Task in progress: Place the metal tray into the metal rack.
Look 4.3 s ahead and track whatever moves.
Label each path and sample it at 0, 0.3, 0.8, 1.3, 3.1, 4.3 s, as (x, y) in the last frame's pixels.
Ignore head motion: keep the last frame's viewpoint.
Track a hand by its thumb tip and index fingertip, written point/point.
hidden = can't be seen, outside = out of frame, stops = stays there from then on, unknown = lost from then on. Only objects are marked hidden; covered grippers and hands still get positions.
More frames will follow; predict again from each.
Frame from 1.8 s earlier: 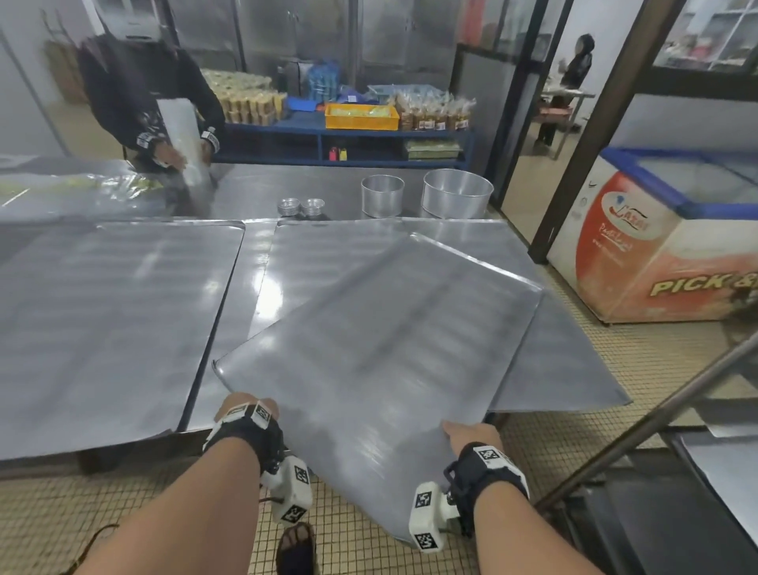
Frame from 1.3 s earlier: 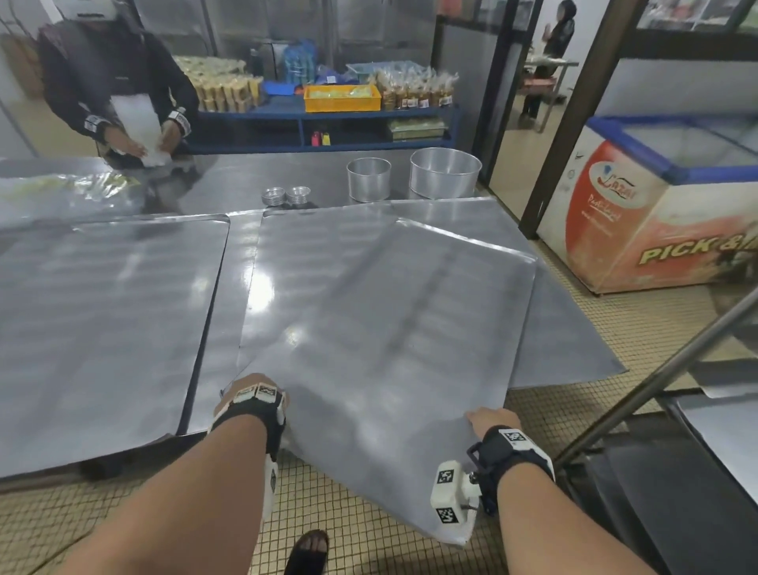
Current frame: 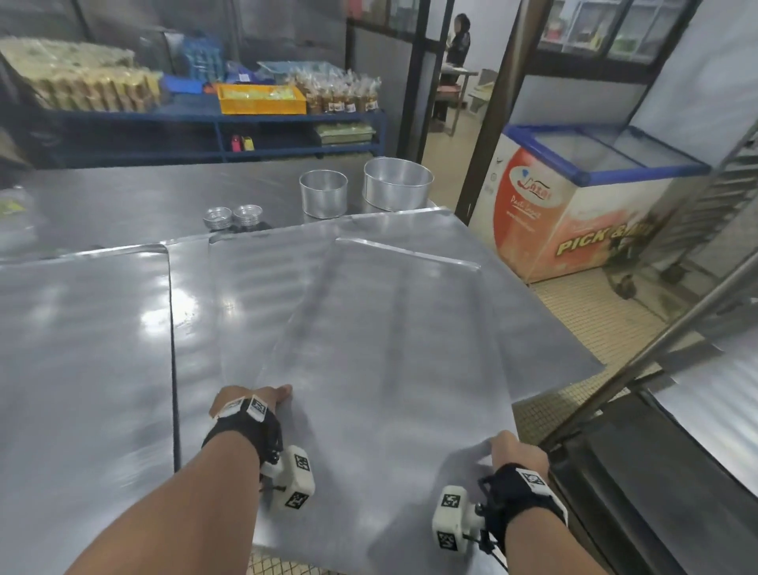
flat metal baking tray: (391, 379) (343, 402) (210, 455) (38, 496) outside (234, 531)
left hand: (300, 385)/(265, 411) (225, 426)/(190, 460) (24, 561)/outside outside outside outside
right hand: (489, 447)/(492, 460) (461, 446)/(461, 455) (355, 454)/(367, 453) (223, 468)/(241, 469) (144, 431)/(176, 436) outside

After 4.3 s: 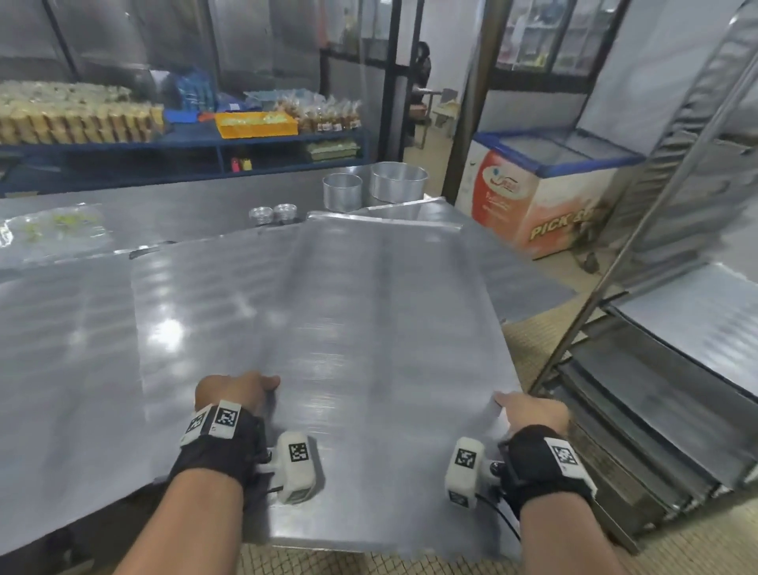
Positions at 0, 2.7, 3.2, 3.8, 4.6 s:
flat metal baking tray: (385, 350) (723, 311) (746, 296) outside outside
left hand: (285, 380)/(258, 396) (608, 308)/(589, 308) (627, 302)/(603, 298) (650, 294)/(623, 292) (657, 356)/(667, 315)
right hand: (493, 396)/(510, 406) outside outside outside (698, 371)/(753, 364)

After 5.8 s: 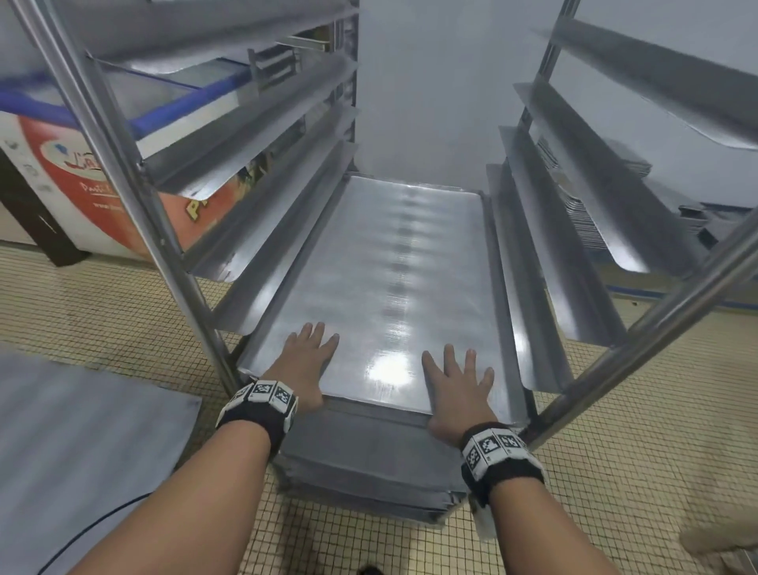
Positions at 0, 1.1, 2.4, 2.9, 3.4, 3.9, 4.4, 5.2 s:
flat metal baking tray: (400, 275) (384, 284) hidden hidden hidden hidden hidden hidden
left hand: (314, 394)/(336, 330) (231, 483)/(226, 467) unknown
right hand: (441, 411)/(428, 350) (319, 448)/(338, 408) outside outside unknown

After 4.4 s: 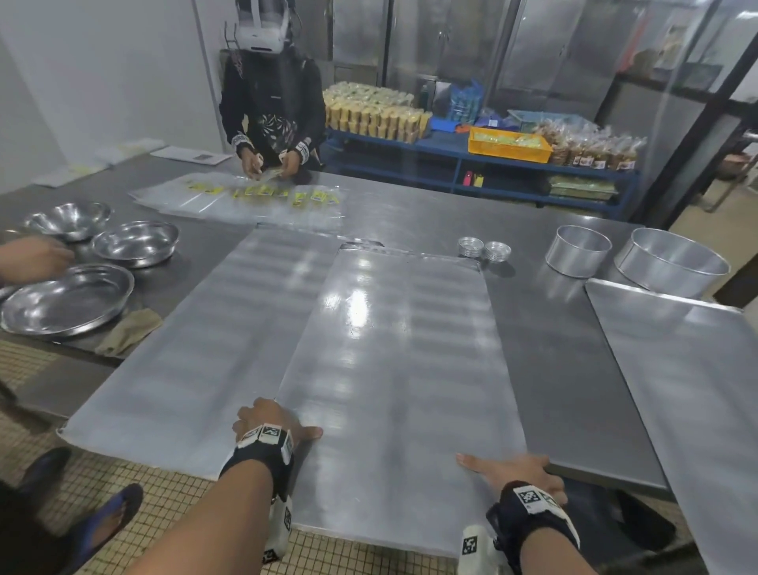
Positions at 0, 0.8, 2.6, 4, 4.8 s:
flat metal baking tray: (405, 373) (415, 367) (507, 450) (591, 460) outside
left hand: (320, 421)/(267, 420) (334, 424)/(279, 414) (384, 475)/(357, 476) (477, 402)/(448, 411) (677, 492)/(637, 463)
right hand: (452, 458)/(534, 476) (471, 450)/(544, 470) (586, 516)/(610, 546) (720, 515)/(740, 548) outside

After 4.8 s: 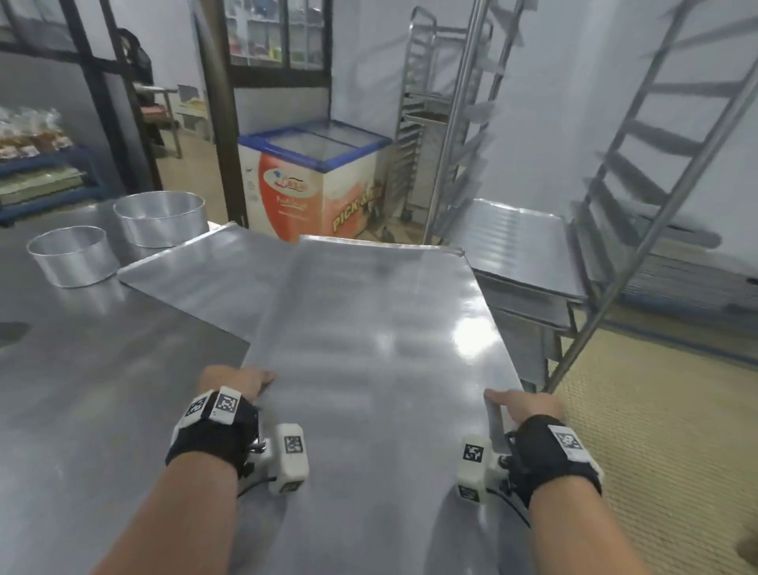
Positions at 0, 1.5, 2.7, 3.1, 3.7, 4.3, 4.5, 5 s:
flat metal baking tray: (379, 379) (538, 338) (525, 262) (519, 242) (518, 241) (537, 237) (540, 236) (540, 232)
left hand: (272, 372)/(249, 379) (431, 322)/(421, 320) (441, 241)/(433, 252) (450, 240)/(433, 241) (457, 237)/(448, 237) (507, 283)/(483, 273) (495, 322)/(496, 278) (490, 318)/(501, 280)
right hand: (481, 393)/(507, 407) (624, 381)/(644, 399) (587, 299)/(598, 307) (581, 283)/(594, 291) (583, 270)/(594, 277) (557, 285)/(571, 291) (535, 305)/(555, 297) (549, 330)/(547, 294)

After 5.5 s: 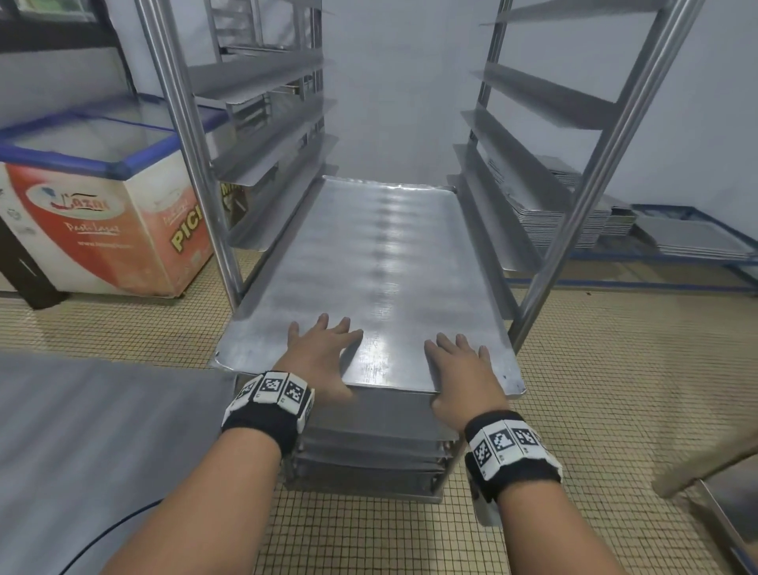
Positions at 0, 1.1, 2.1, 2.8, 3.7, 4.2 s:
flat metal baking tray: (381, 270) (403, 214) (402, 233) (402, 233) hidden hidden
flat metal baking tray: (83, 451) (83, 451) (83, 451) (4, 495) outside outside
left hand: (349, 397)/(362, 332) (365, 313)/(372, 274) (284, 381)/(264, 361) (152, 567)/outside outside outside
right hand: (441, 393)/(425, 347) (436, 313)/(428, 277) (358, 357)/(352, 329) (208, 451)/(207, 430) (190, 488)/(226, 435) outside/(167, 573)

